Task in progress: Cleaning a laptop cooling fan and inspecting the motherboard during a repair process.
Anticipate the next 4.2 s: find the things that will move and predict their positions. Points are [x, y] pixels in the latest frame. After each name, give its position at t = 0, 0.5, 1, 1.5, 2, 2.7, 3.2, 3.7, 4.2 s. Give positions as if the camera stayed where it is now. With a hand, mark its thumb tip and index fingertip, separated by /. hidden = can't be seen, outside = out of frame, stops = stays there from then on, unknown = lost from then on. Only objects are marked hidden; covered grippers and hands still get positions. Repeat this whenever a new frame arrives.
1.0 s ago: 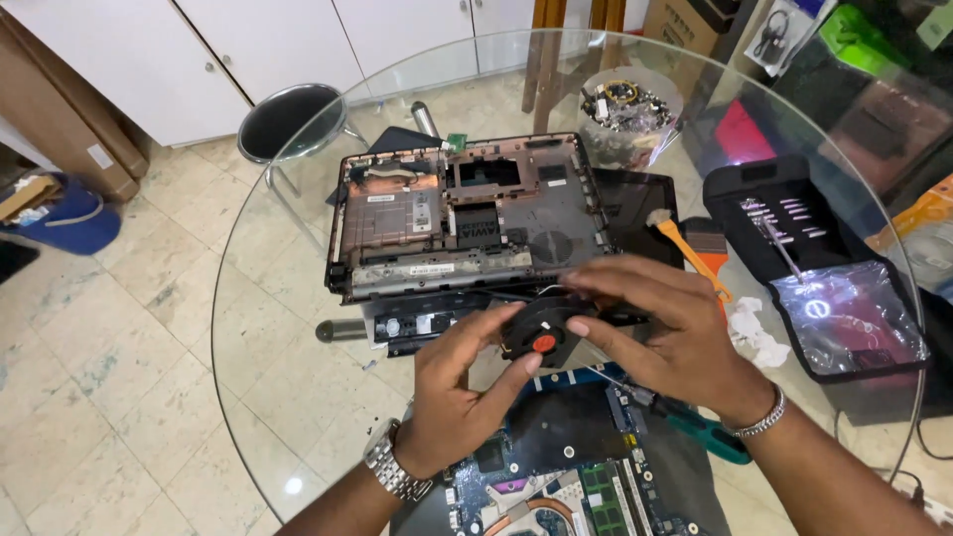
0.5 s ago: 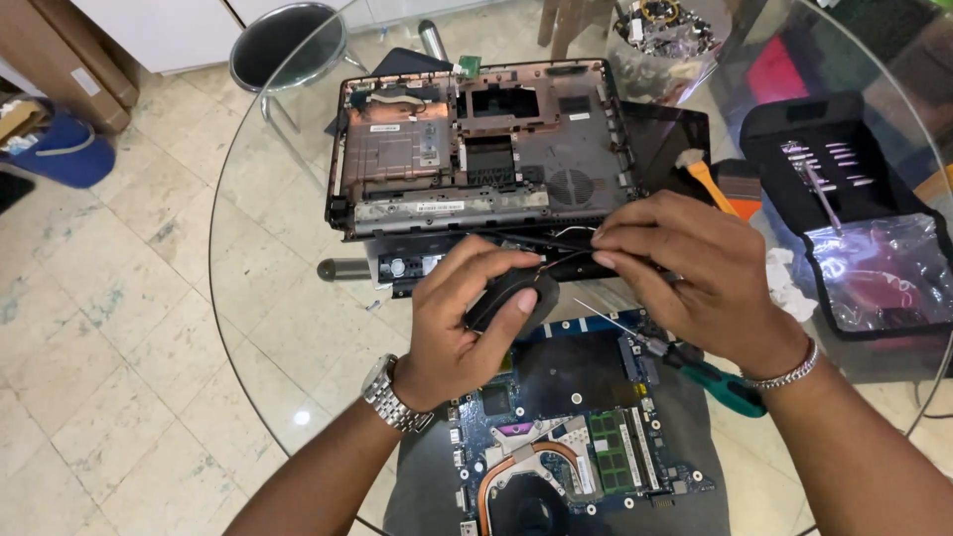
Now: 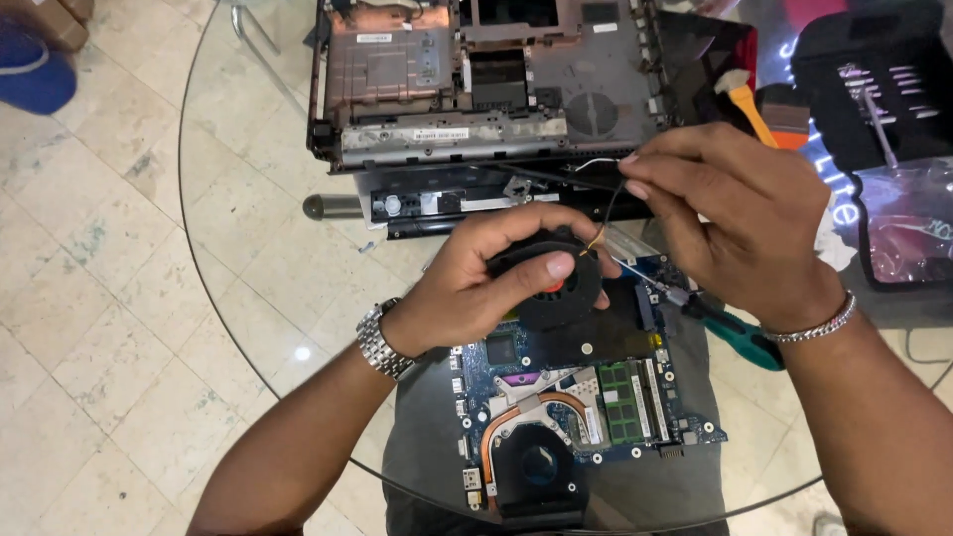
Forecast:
black cooling fan with red sticker: [548, 281] [535, 284] [530, 260] [538, 279] [562, 294] [567, 309] [565, 310] [561, 305] [559, 304]
left hand: [567, 263]/[603, 238] [574, 260]/[589, 255] [563, 242]/[567, 216] [577, 269]/[557, 199] [556, 351]/[528, 260] [537, 430]/[532, 384] [536, 423]/[530, 383] [523, 419]/[518, 375] [509, 412]/[507, 363]
right hand: [632, 174]/[631, 171] [627, 179]/[625, 176] [636, 181]/[642, 179] [585, 298]/[555, 223] [576, 306]/[557, 257] [577, 305]/[571, 295] [580, 308]/[581, 289] [581, 301]/[573, 279] [578, 300]/[564, 273]

